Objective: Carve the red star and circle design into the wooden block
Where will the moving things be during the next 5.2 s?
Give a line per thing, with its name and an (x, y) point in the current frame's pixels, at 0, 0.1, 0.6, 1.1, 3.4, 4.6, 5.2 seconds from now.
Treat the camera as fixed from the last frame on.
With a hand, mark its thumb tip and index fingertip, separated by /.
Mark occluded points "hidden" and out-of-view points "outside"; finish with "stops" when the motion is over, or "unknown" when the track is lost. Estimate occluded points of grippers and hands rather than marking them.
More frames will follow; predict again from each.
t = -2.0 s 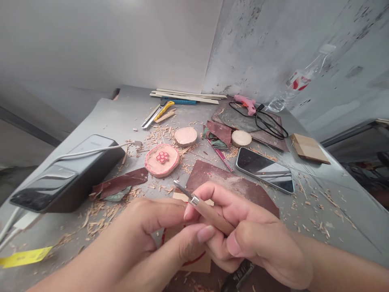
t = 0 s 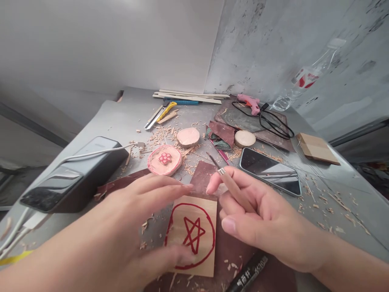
wood-handled carving gouge: (232, 186) (236, 182) (230, 200) (245, 177) (220, 244) (217, 242) (215, 241)
wooden block with red star and circle: (191, 236) (191, 236) (196, 216) (221, 224) (197, 222) stops
left hand: (181, 245)/(190, 194) (167, 263)/(191, 194) (187, 232)/(182, 178) (222, 206)/(218, 218) (195, 255)/(202, 185) (196, 252)/(201, 186) (196, 251)/(200, 186)
right hand: (212, 220)/(210, 198) (219, 223)/(215, 196) (216, 212)/(227, 221) (218, 182)/(234, 188) (240, 279)/(210, 231) (246, 283)/(218, 240) (261, 288)/(220, 244)

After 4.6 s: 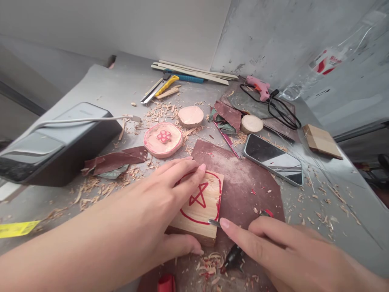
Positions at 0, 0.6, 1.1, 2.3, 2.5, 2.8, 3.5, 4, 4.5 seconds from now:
wood-handled carving gouge: (218, 225) (217, 224) (215, 222) (217, 223) (216, 222) (215, 221) (220, 222) (213, 222) (207, 219)
left hand: (196, 233)/(204, 169) (196, 232)/(203, 169) (197, 234)/(205, 169) (198, 239)/(202, 167) (199, 239)/(201, 167) (197, 237)/(203, 169) (199, 235)/(204, 168) (198, 240)/(201, 167) (202, 240)/(204, 166)
right hand: (247, 264)/(220, 223) (266, 272)/(222, 227) (257, 248)/(220, 225) (239, 278)/(220, 224) (246, 270)/(221, 224) (252, 244)/(215, 222) (236, 242)/(204, 220) (257, 245)/(217, 220) (247, 247)/(212, 221)

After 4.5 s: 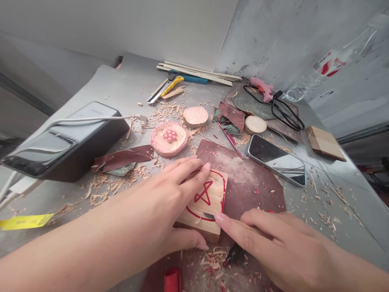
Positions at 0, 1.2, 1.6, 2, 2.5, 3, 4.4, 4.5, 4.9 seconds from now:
wood-handled carving gouge: (212, 217) (221, 212) (225, 218) (223, 216) (216, 214) (221, 211) (209, 210) (218, 211) (226, 217)
left hand: (207, 237)/(208, 166) (177, 201)/(184, 214) unknown
right hand: (251, 245)/(218, 219) (262, 230)/(224, 211) (262, 247)/(227, 220) (258, 252)/(228, 218) (247, 242)/(218, 212) (264, 229)/(222, 210) (252, 225)/(212, 211) (264, 227)/(221, 213) (271, 232)/(228, 215)

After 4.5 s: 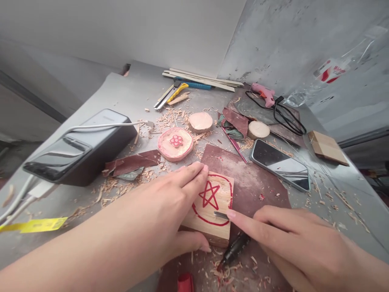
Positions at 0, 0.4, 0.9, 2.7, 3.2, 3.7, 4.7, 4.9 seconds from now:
wood-handled carving gouge: (224, 216) (233, 222) (228, 221) (250, 232) (250, 223) (250, 223) (250, 223) (251, 219)
black-barreled red marker: (238, 244) (238, 244) (238, 244) (241, 257) (289, 216) (254, 222) (210, 163) (192, 150)
red marker cap: (185, 283) (185, 283) (185, 283) (186, 282) (192, 255) (200, 216) (159, 170) (165, 152)
left hand: (201, 236)/(208, 169) (201, 235)/(208, 168) (205, 232)/(207, 168) (176, 279)/outside unknown
right hand: (269, 232)/(227, 218) (276, 237)/(234, 220) (273, 249)/(233, 223) (265, 258)/(241, 244) (282, 221)/(271, 208) (254, 225)/(236, 212) (260, 203)/(265, 172) (255, 221)/(255, 227)

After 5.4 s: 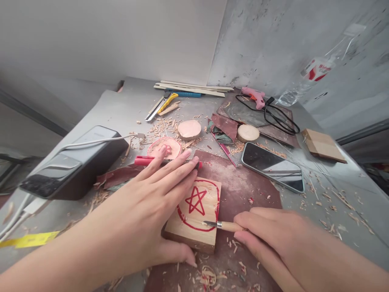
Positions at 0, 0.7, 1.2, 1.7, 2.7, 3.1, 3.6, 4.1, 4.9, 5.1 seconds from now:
wood-handled carving gouge: (231, 227) (237, 232) (240, 231) (219, 229) (231, 233) (213, 229) (239, 234) (236, 233) (233, 232) (222, 226)
left hand: (196, 261)/(199, 173) (199, 260)/(200, 177) (199, 258)/(200, 176) (201, 262)/(200, 178) (206, 266)/(199, 177) (206, 266)/(201, 177) (205, 263)/(201, 178) (205, 262)/(202, 178) (202, 257)/(202, 180) (201, 255)/(198, 179)
right hand: (241, 226)/(243, 248) (252, 227)/(248, 257) (258, 228)/(246, 252) (231, 232)/(232, 248) (246, 241)/(233, 238) (227, 239)/(223, 246) (256, 235)/(260, 265) unknown

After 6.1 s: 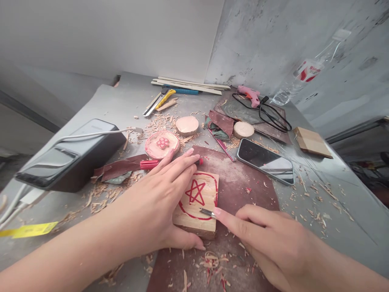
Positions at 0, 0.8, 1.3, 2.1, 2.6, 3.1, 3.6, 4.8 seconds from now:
wood-handled carving gouge: (211, 214) (210, 213) (226, 206) (224, 212) (227, 210) (229, 220) (248, 198) (239, 143)
wooden block with red star and circle: (195, 202) (195, 202) (195, 202) (195, 202) (196, 201) (209, 195) (199, 188) (222, 206)
left hand: (199, 248)/(199, 173) (198, 244)/(198, 172) (207, 232)/(202, 178) (187, 194)/(186, 195) (203, 233)/(198, 185) (186, 199)/(204, 170) (205, 175)/(192, 159) (196, 151)/(240, 160)
right hand: (246, 231)/(210, 213) (241, 230)/(206, 213) (236, 206)/(211, 204) (238, 213)/(212, 209) (234, 211)/(214, 210) (234, 224)/(215, 225) (249, 204)/(249, 197) (220, 110)/(224, 114)

